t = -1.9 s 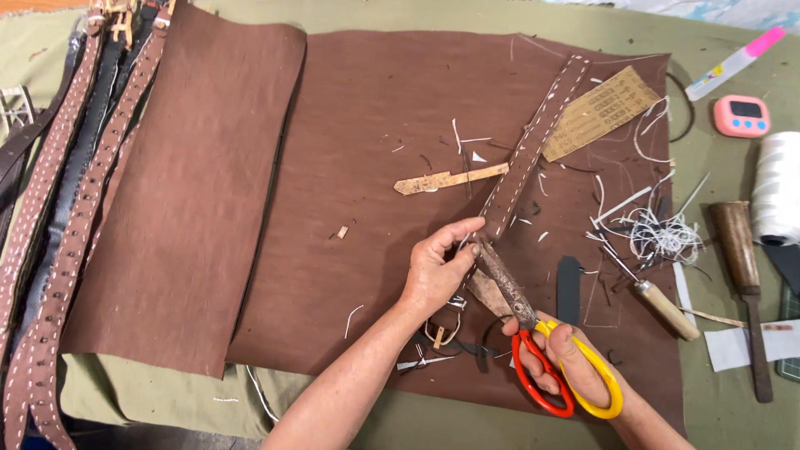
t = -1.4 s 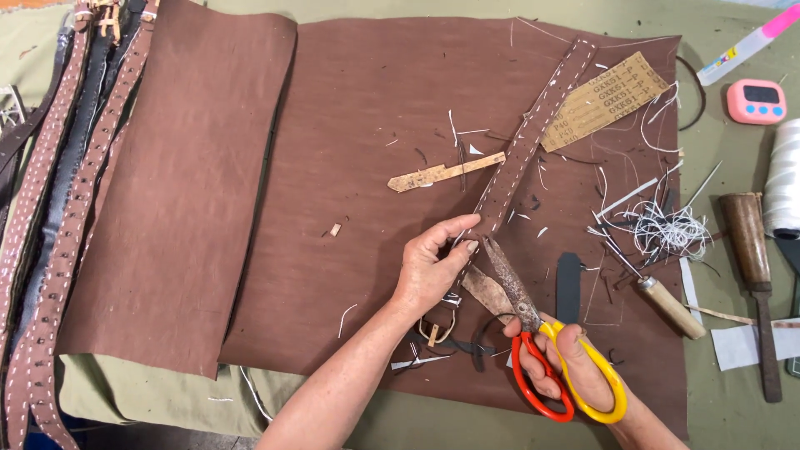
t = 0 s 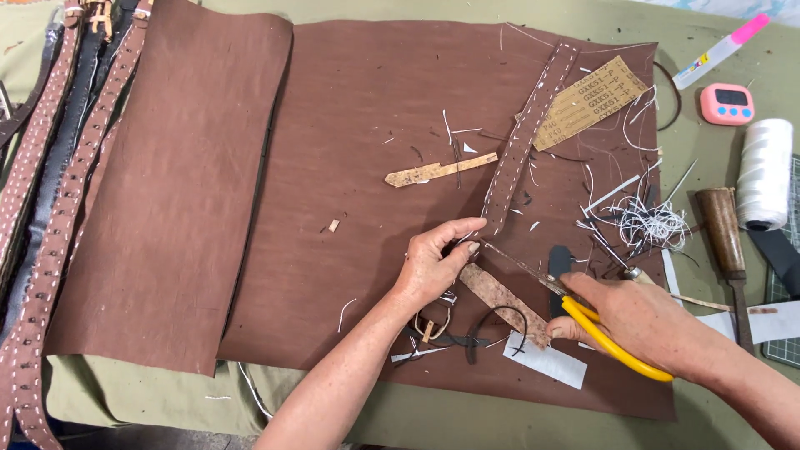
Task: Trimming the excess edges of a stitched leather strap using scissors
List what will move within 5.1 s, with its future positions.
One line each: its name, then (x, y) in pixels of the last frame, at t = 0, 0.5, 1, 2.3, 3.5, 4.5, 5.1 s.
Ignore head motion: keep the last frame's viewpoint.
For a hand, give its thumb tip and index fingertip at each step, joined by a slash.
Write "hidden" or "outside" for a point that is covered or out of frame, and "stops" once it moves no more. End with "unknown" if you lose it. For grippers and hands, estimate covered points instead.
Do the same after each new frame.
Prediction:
scissors with red and yellow handles: (565, 300) (561, 302) (558, 300) (560, 299) (570, 283) (570, 296) (565, 288)
right hand: (552, 332)/(572, 290) (547, 332)/(561, 280) (543, 323)/(571, 297) (541, 351)/(570, 283) (555, 321)/(577, 256) (565, 340)/(567, 274) (561, 315)/(566, 267)

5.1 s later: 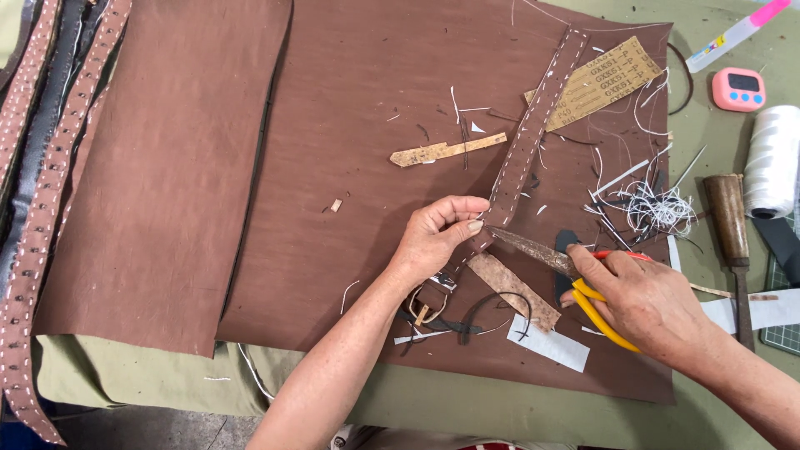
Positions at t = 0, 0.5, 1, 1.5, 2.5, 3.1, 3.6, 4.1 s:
scissors with red and yellow handles: (572, 271) (571, 268) (574, 270) (566, 297) (571, 285) (574, 276) (576, 286) (581, 310)
brown stitched leather strap with buckle: (510, 177) (511, 179) (512, 178) (514, 182) (515, 181) (515, 182) (518, 183) (525, 190)
left hand: (478, 225)/(485, 206) (478, 225)/(484, 205) (479, 226)/(486, 207) (483, 226)/(490, 208) (486, 228)/(490, 209) (483, 227)/(489, 211) (485, 229)/(492, 213) (498, 248)/(510, 218)
right hand: (567, 298)/(574, 250) (579, 279)/(582, 255) (585, 282)/(584, 260) (553, 316)/(545, 312) (556, 320)/(581, 268) (585, 290)/(586, 258) (573, 299)/(586, 281) (567, 332)/(579, 321)

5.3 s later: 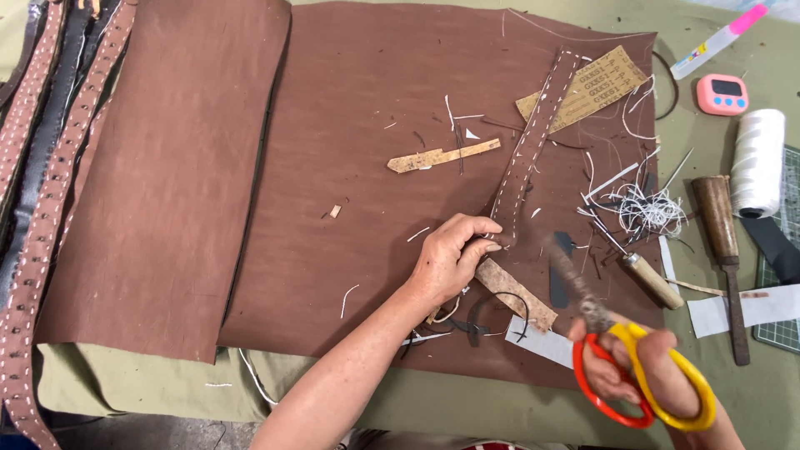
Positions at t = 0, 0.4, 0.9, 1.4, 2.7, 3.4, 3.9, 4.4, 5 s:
scissors with red and yellow handles: (606, 325) (564, 330) (555, 327) (552, 325) (539, 325) (543, 340) (540, 335) (537, 330) (537, 328)
right hand: (667, 336)/(572, 342) (626, 346)/(534, 352) (622, 320)/(533, 351) (618, 319)/(532, 348) (574, 310)/(521, 343) (606, 354)/(515, 349) (585, 338)/(512, 349) (580, 332)/(511, 345) (573, 319)/(511, 346)

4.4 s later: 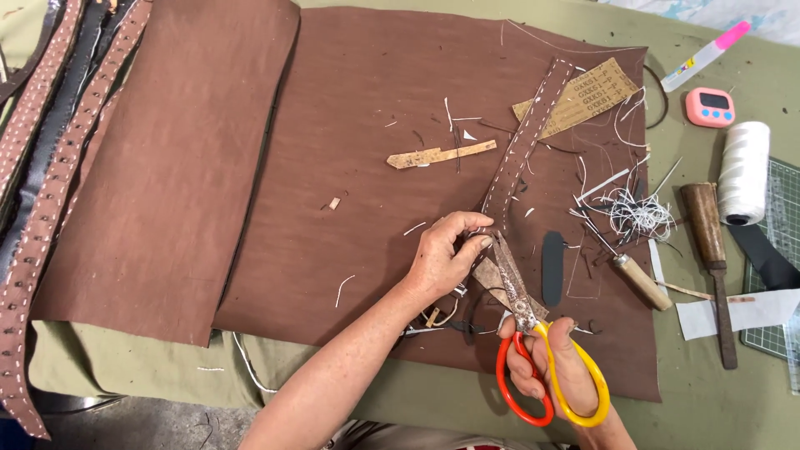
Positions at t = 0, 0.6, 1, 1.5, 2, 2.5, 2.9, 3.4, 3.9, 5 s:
scissors with red and yellow handles: (529, 321) (529, 319) (530, 323) (523, 323) (529, 328) (531, 329) (528, 323) (529, 322) (546, 326) (535, 331)
brown stitched leather strap with buckle: (501, 191) (504, 195) (504, 197) (518, 200) (519, 198) (519, 199) (516, 199) stops
left hand: (486, 238)/(488, 222) (486, 240)/(489, 228) (486, 243)/(490, 232) (485, 243)/(491, 234) (488, 241)/(493, 236) (489, 243)/(494, 238) (487, 244)/(492, 239) (487, 247)/(492, 240) (490, 246)/(492, 235) (490, 246)/(494, 229)
right hand: (570, 322)/(503, 337) (564, 310)/(503, 338) (554, 313)/(504, 339) (523, 329)/(503, 345) (568, 326)/(505, 345) (577, 326)/(506, 347) (569, 313)/(499, 338) (561, 312)/(503, 338) (587, 327)/(527, 347) (578, 328)/(510, 343)

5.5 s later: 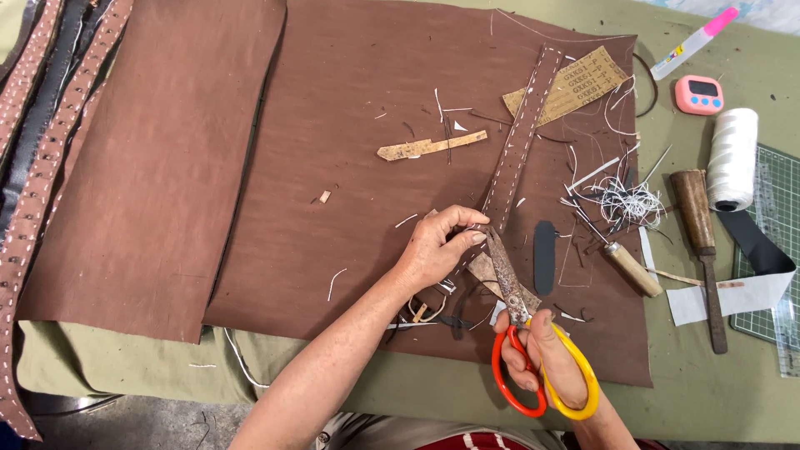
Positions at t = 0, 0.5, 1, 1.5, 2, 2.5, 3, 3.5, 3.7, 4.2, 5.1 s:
scissors with red and yellow handles: (521, 318) (518, 314) (522, 312) (521, 312) (511, 315) (520, 315) (520, 320) (519, 315) (518, 311) (518, 310) (543, 326)
right hand: (546, 310)/(496, 330) (546, 311)/(498, 331) (525, 314)/(500, 333) (537, 309)/(499, 330) (511, 320)/(493, 338) (545, 312)/(512, 343) (573, 330)/(495, 336) (567, 312)/(492, 332) (567, 303)/(495, 331) (564, 302)/(495, 327) (594, 321)/(524, 351)

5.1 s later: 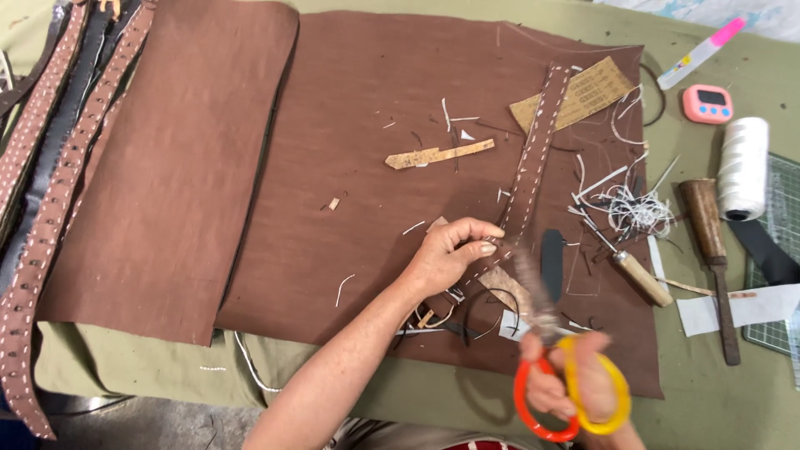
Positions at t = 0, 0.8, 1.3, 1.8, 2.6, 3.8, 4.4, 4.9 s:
scissors with red and yellow handles: (550, 335) (624, 172) (590, 168) (579, 177) (578, 176) (517, 229) stops
brown stitched leather strap with buckle: (521, 200) (542, 195) (528, 190) (521, 172) (497, 137) (479, 128) (483, 127) (487, 124)
left hand: (489, 245)/(497, 237) (495, 236)/(485, 207) (521, 233)/(504, 197) (499, 190)/(493, 159) (489, 173)/(486, 141) (466, 160)/(459, 121) (468, 158)/(467, 125) (462, 158)/(472, 127)
right hand: (602, 330)/(531, 360) (599, 158)/(590, 200) (572, 156)/(562, 192) (557, 174)/(550, 177) (597, 175)/(546, 177) (548, 220)/(488, 243) (548, 222)/(489, 242) (548, 216)/(494, 239)

